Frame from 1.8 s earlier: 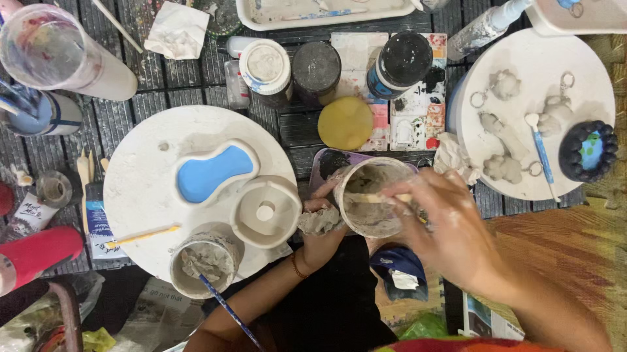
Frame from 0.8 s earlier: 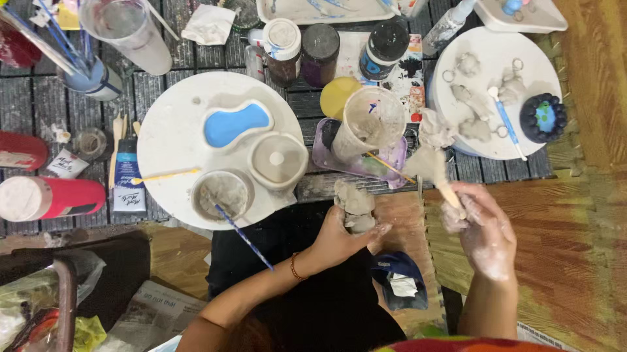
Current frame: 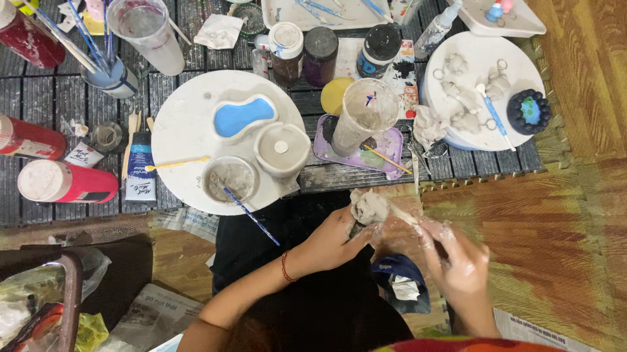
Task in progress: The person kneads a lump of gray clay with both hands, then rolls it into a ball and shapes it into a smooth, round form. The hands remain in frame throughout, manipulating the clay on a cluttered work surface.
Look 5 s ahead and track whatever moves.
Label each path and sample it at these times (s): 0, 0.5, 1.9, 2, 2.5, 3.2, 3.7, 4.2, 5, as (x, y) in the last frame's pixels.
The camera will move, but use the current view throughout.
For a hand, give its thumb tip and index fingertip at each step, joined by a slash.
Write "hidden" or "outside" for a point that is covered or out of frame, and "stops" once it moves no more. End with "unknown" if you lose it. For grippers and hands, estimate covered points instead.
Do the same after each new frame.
lump of gray clay: (368, 209) (366, 226) (370, 242) (369, 239) (370, 238) (371, 231) (367, 234) stops
flat wooden spatula: (409, 219) (394, 229) (396, 242) (396, 241) (407, 244) (402, 234) (396, 239) (427, 231) (399, 239)
left hand: (375, 231)/(380, 217) (379, 252)/(383, 236) (371, 270)/(384, 259) (369, 264)/(382, 250) (367, 263)/(380, 245) (376, 257)/(386, 245) (369, 258)/(384, 240) (368, 256)/(380, 249) (369, 258)/(381, 244)
right hand: (425, 231)/(425, 223) (412, 240)/(413, 235) (411, 249)/(416, 246) (415, 247)/(416, 244) (434, 253)/(434, 247) (418, 236)/(419, 233) (411, 244)/(411, 242) (444, 245)/(454, 243) (417, 244)/(419, 241)

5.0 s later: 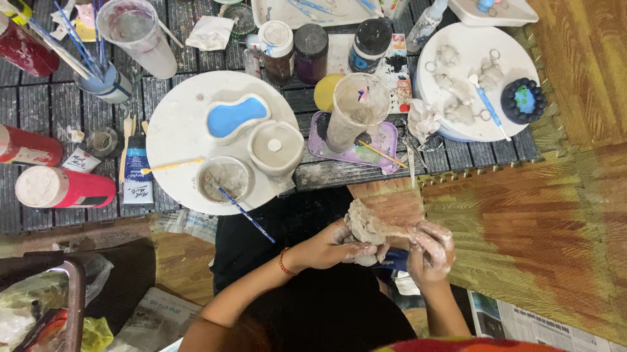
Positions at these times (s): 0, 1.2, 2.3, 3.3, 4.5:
lump of gray clay: (363, 226) (364, 216) (365, 219) (329, 193) (345, 208)
flat wooden spatula: (397, 232) (440, 234) (412, 237) (365, 99) (368, 102)
left hand: (367, 250)/(379, 236) (368, 238)/(379, 230) (366, 238)/(380, 229) (332, 211)/(342, 199) (347, 232)/(350, 188)
right hand: (415, 235)/(416, 233) (467, 244)/(464, 234) (443, 249)/(437, 236) (370, 103)/(382, 84) (366, 218)/(369, 199)

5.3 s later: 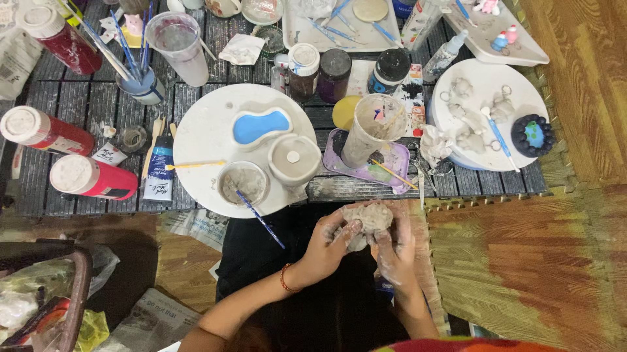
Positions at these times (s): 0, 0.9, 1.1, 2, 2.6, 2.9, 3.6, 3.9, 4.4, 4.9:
lump of gray clay: (368, 220) (371, 222) (374, 217) (380, 225) (384, 217) (391, 215) (379, 209) (372, 210) (370, 221) (363, 221)
left hand: (358, 225)/(368, 208) (355, 228)/(368, 202) (358, 231)/(369, 195) (361, 232)/(369, 211) (350, 225)/(365, 213) (357, 221)/(367, 205) (363, 218)/(368, 188) (360, 222)/(363, 195) (363, 228)/(373, 214) (360, 226)/(370, 215)
right hand: (378, 228)/(382, 208) (387, 228)/(384, 208) (391, 225)/(387, 210) (397, 239)/(399, 221) (399, 226)/(399, 207) (411, 231)/(418, 208) (390, 225)/(393, 206) (382, 220)/(378, 203) (409, 233)/(405, 212) (413, 239)/(413, 216)

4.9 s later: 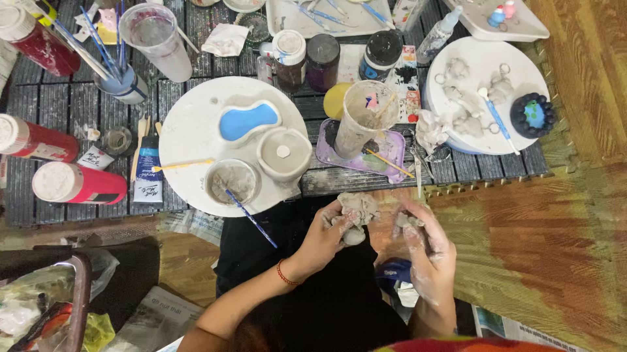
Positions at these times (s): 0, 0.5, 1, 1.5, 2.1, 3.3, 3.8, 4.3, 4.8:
lump of gray clay: (357, 211) (357, 207) (363, 213) (363, 217) (375, 221) (355, 211) (355, 212) (368, 206) (366, 214)
left hand: (353, 216)/(364, 204) (356, 212)/(364, 202) (354, 221)/(364, 212) (359, 222)/(366, 217) (365, 240)/(370, 225) (344, 193)/(363, 182) (346, 193)/(364, 186) (335, 193)/(348, 174) (342, 205)/(366, 185)
right hand: (407, 228)/(407, 204) (399, 235)/(398, 225) (391, 224)/(387, 202) (389, 224)/(389, 215) (384, 223)/(386, 202) (465, 195)/(434, 198) (446, 197)/(427, 210) (413, 214)/(400, 191) (378, 210)/(371, 181)

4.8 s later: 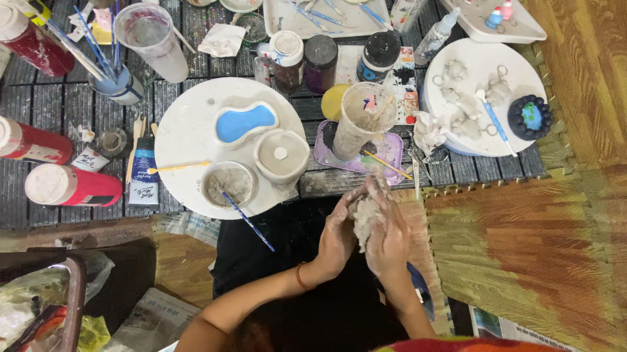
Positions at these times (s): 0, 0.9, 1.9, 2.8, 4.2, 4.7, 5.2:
lump of gray clay: (365, 216) (346, 215) (353, 212) (367, 217) (369, 220) (360, 219) (356, 217)
left hand: (341, 208)/(365, 187) (358, 212)/(364, 198) (328, 202)/(351, 188) (374, 232)/(352, 178) (355, 239)/(342, 179) (351, 186)/(378, 177) (361, 201)/(370, 183)
right hand: (377, 213)/(370, 183) (441, 215)/(425, 200) (416, 232)/(408, 222) (382, 221)/(397, 184) (387, 203)/(382, 204) (339, 248)/(380, 185) (349, 234)/(356, 201)

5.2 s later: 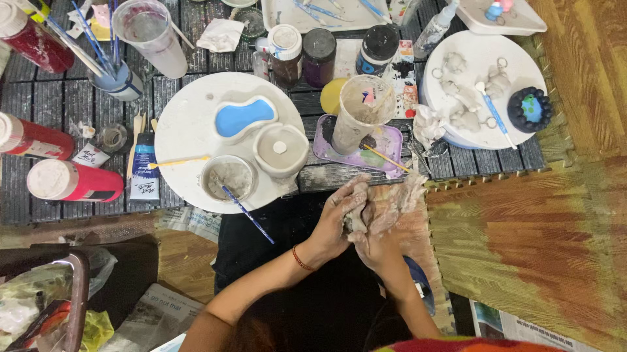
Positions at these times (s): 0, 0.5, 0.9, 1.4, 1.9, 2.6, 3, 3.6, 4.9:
lump of gray clay: (356, 213) (349, 209) (376, 202) (394, 199) (361, 190) (357, 220) (358, 227) (382, 203) (415, 208)
left hand: (360, 197)/(369, 179) (353, 182)/(353, 192) (313, 192)/(336, 149) (318, 192)/(342, 153) (338, 179)/(368, 168) (367, 203)/(377, 177) (364, 215)/(364, 227) (342, 209)/(363, 182) (363, 211)/(371, 209)
right hand: (349, 230)/(355, 197) (370, 241)/(391, 205) (368, 202)/(378, 185) (427, 177)/(399, 177) (348, 243)/(357, 197) (405, 242)/(393, 220) (429, 257)/(403, 232) (372, 213)/(410, 178) (442, 184)/(428, 205)

